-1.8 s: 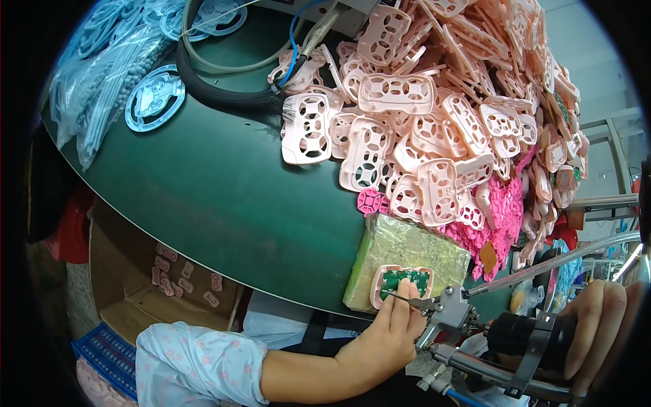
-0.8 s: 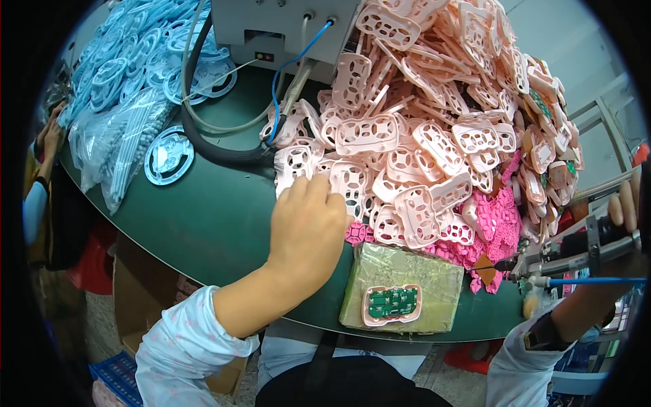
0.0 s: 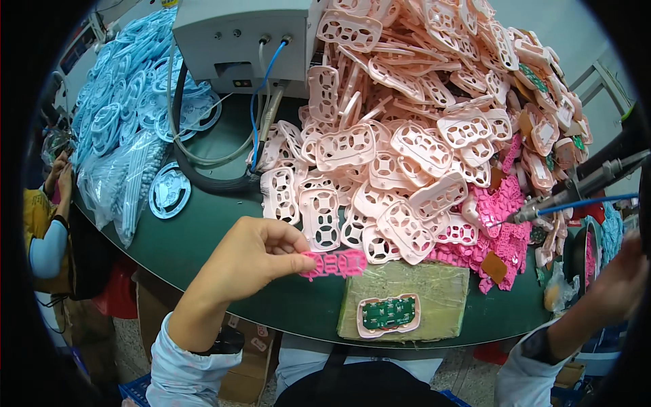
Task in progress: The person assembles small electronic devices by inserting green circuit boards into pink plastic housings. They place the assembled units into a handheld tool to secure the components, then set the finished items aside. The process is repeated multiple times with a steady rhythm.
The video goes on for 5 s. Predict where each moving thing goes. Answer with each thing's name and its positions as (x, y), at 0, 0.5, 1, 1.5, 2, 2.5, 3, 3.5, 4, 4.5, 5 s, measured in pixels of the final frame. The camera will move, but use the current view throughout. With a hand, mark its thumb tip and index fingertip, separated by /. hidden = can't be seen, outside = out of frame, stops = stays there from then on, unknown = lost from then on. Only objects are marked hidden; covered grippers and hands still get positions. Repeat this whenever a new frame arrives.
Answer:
bright pink button pad: (334, 265) (448, 261) (462, 252) (439, 279) (430, 285) (438, 284) (423, 292) (444, 291) (428, 292) (428, 291) (463, 289)
pale pink perforated cover: (406, 231) (407, 231) (397, 217) (423, 281) (423, 288) (433, 288) (422, 297) (442, 299) (426, 295) (425, 297) (466, 293)
left hand: (312, 262)/(306, 259) (393, 236)/(378, 209) (388, 220)/(381, 214) (398, 257)/(412, 273) (396, 263)/(416, 277) (407, 277)/(425, 278) (410, 296)/(416, 288) (414, 288)/(429, 281) (408, 298)/(404, 279) (412, 300)/(409, 279) (408, 312)/(403, 264)

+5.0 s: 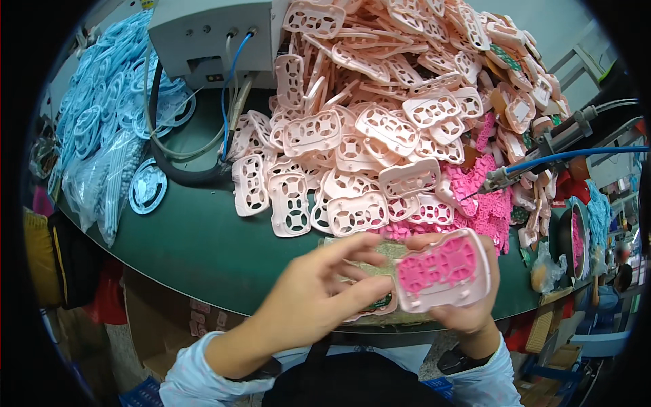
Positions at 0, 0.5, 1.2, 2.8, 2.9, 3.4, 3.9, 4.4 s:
bright pink button pad: (436, 266) (356, 293) (356, 293) (357, 256) (357, 256) (370, 282) (377, 289) (376, 305)
pale pink perforated cover: (442, 272) (382, 307) (411, 264) (360, 252) (359, 252) (369, 274) (378, 283) (385, 307)
left hand: (382, 293)/(376, 245) (349, 328)/(343, 275) (377, 314)/(387, 262) (344, 276)/(365, 266) (344, 276)/(365, 268) (359, 284)/(372, 276) (373, 294)/(381, 275) (379, 304)/(378, 261)
right hand: (417, 318)/(446, 245) (395, 321)/(379, 293) (398, 306)/(405, 243) (371, 287)/(365, 263) (371, 288)/(363, 263) (387, 270)/(397, 242) (381, 273)/(390, 253) (412, 327)/(398, 260)

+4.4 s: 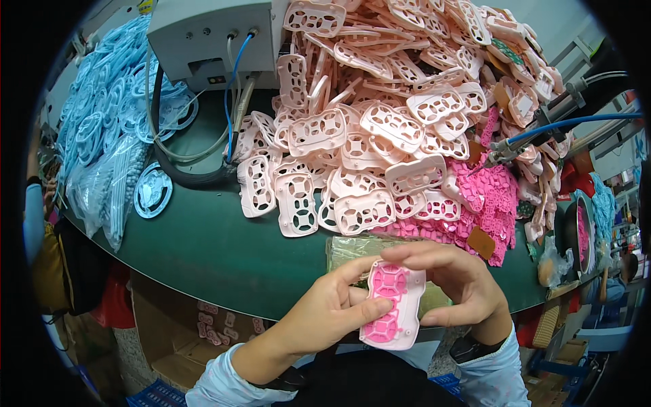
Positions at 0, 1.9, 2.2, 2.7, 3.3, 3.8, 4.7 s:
pale pink housing with green circuit board: (368, 306) (368, 306) (368, 306) (377, 298) (378, 290) (392, 294) (389, 302)
bright pink button pad: (384, 303) (424, 283) (416, 288) (382, 288) (391, 296) (404, 304) hidden
pale pink perforated cover: (394, 304) (432, 285) (420, 288) (381, 292) (387, 295) (400, 301) (394, 312)
left hand: (388, 302)/(386, 259) (399, 317)/(379, 246) (358, 327)/(346, 265) (365, 319)/(359, 272) (382, 319)/(371, 274) (384, 334)/(387, 283) (367, 332)/(378, 292)
right hand: (421, 324)/(405, 257) (430, 327)/(410, 255) (413, 315)/(412, 273) (397, 309)/(380, 287) (401, 308)/(383, 301) (410, 307)/(389, 318) (423, 315)/(416, 278)

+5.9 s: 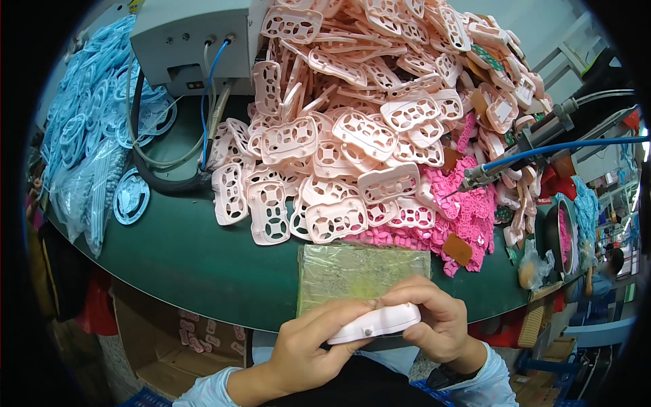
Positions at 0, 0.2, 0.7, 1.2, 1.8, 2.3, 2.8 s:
handheld pneumatic screwdriver: (551, 126) (551, 126) (551, 126) (551, 126) (551, 126) (551, 126) (546, 112)
pale pink housing with green circuit board: (374, 321) (380, 317) (375, 316) (372, 319) (363, 318) (371, 294) (361, 294)
pale pink perforated cover: (376, 329) (385, 324) (381, 323) (373, 305) (362, 306) (372, 305) (363, 305)
left hand: (371, 335)/(370, 305) (377, 339)/(376, 309) (367, 330)/(369, 296) (355, 299)/(351, 269) (346, 287)/(362, 288) (363, 313)/(365, 283) (359, 320)/(366, 279)
right hand: (397, 334)/(386, 297) (393, 318)/(384, 293) (380, 340)/(381, 286) (368, 333)/(366, 273) (377, 330)/(376, 313) (380, 308)/(381, 283) (578, 123)/(571, 102)

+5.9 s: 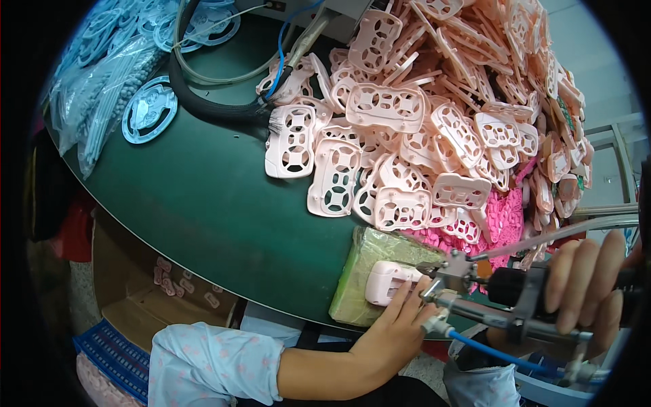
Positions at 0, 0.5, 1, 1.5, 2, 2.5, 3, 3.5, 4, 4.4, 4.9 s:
handheld pneumatic screwdriver: (517, 288) (540, 297) (558, 305) (541, 305) (526, 300) (514, 373) (494, 363) (610, 266) (602, 234) (603, 220) (596, 195)
pale pink housing with green circuit board: (399, 285) (400, 286) (406, 286) (402, 283) (398, 278) (405, 277) (398, 276) (426, 311) (293, 348) hidden hidden
pale pink perforated cover: (395, 294) (400, 297) (403, 298) (396, 291) (392, 287) (399, 286) (392, 285) (423, 328) (291, 362) hidden hidden
left hand: (410, 337)/(418, 314) (394, 292)/(401, 272) (381, 292)/(398, 266) (412, 332)/(423, 303) (415, 330)/(422, 298) (426, 325)/(439, 287) (422, 326)/(437, 289) (400, 355)/(422, 287) (271, 378)/(291, 343) (281, 213)/(266, 200) (271, 179)/(259, 185)

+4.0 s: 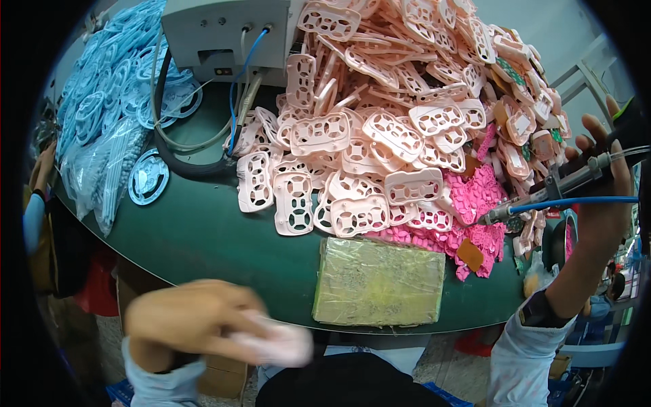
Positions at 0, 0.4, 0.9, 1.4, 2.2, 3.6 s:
handheld pneumatic screwdriver: (580, 175) (574, 160) (564, 139) stops
pale pink housing with battery compartment: hidden hidden hidden hidden (489, 268) (403, 312)
left hand: (258, 369)/(275, 341) (256, 239)/(244, 231) (248, 215)/(240, 222) (287, 256)/(282, 260) (356, 302)/(357, 293) (392, 306)/(406, 294)
right hand: (616, 143)/(599, 107) (613, 144)/(589, 112) (589, 197)/(588, 177) (503, 198)/(509, 190) (487, 294)/(512, 272) (407, 312)/(396, 284)

